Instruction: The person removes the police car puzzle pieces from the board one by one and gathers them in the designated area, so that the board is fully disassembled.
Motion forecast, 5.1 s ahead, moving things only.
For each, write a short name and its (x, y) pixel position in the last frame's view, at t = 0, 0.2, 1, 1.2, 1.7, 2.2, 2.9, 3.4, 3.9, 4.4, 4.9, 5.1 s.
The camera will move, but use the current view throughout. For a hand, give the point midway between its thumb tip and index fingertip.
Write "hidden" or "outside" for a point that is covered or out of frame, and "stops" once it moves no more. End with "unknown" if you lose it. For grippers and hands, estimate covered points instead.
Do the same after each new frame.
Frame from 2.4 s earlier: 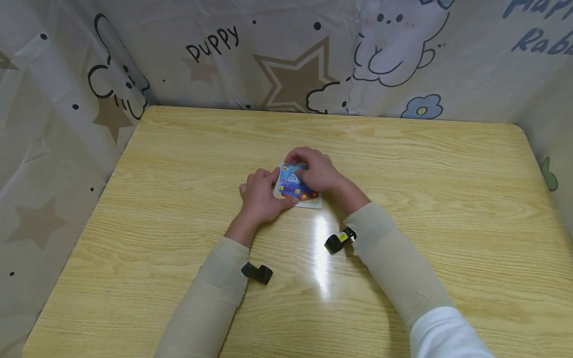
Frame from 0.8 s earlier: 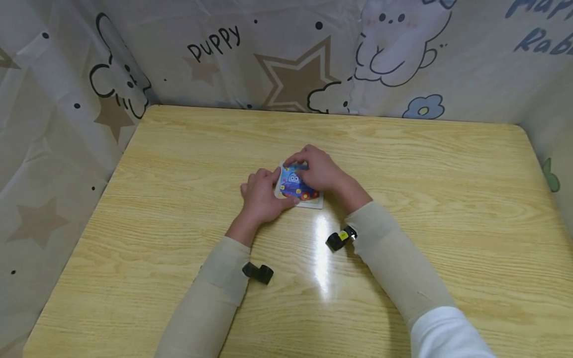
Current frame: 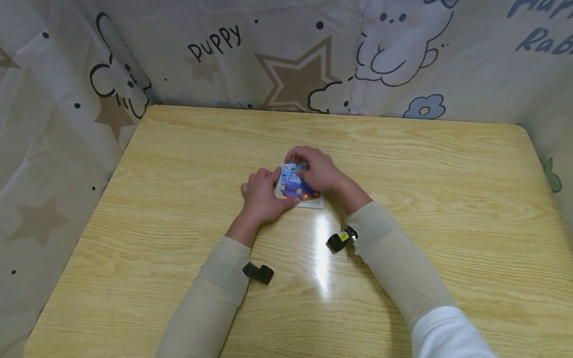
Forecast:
blue corner puzzle piece with yellow mark: (288, 169) (288, 169) (290, 168) (291, 168) (298, 171) (298, 173) (299, 172) (320, 172) (338, 173) (350, 171) stops
right hand: (291, 167) (292, 167) (293, 166) (294, 165) (302, 169) (302, 172) (304, 173) (322, 172) (340, 172) (353, 170) (353, 170) (344, 170)

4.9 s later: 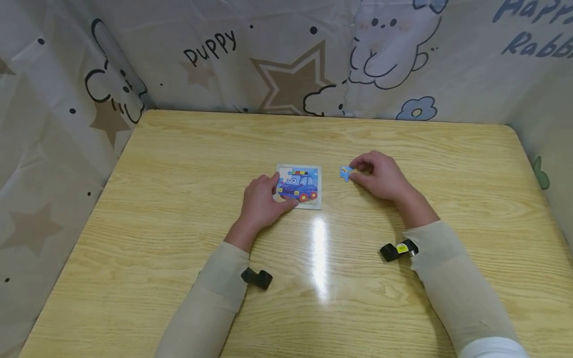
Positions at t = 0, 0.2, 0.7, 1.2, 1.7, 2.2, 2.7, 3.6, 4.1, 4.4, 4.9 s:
right hand: (349, 171) (340, 172) (302, 170) (293, 173) (292, 176) (291, 178) (291, 178) (292, 174) (299, 172) stops

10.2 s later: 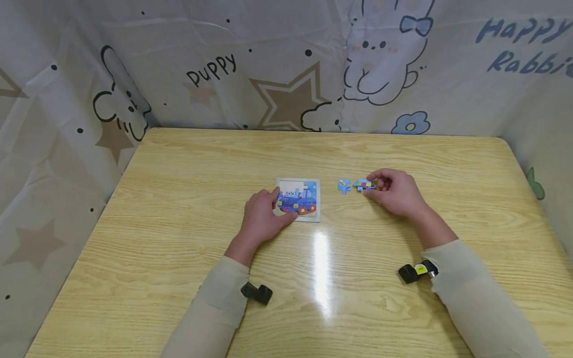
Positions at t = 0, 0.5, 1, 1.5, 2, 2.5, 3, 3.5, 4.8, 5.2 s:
right hand: (364, 186) (365, 186) (364, 188) (350, 189) (317, 193) (304, 192) (305, 193) (306, 194) (306, 191) (305, 197)

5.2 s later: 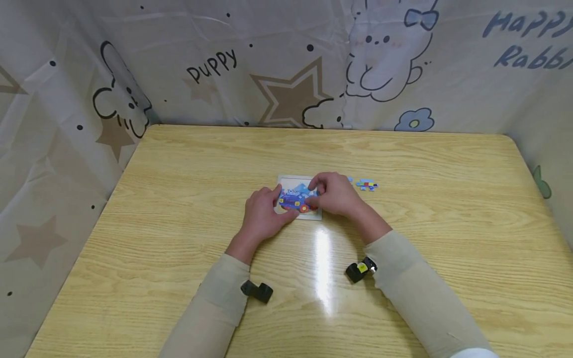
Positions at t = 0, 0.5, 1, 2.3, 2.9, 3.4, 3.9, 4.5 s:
light blue corner puzzle piece: (304, 191) (304, 193) (305, 192) (314, 199) (359, 199) (382, 184) (387, 185) (388, 186)
right hand: (306, 195) (301, 193) (304, 193) (319, 200) (362, 199) (384, 186) (389, 184) (389, 185)

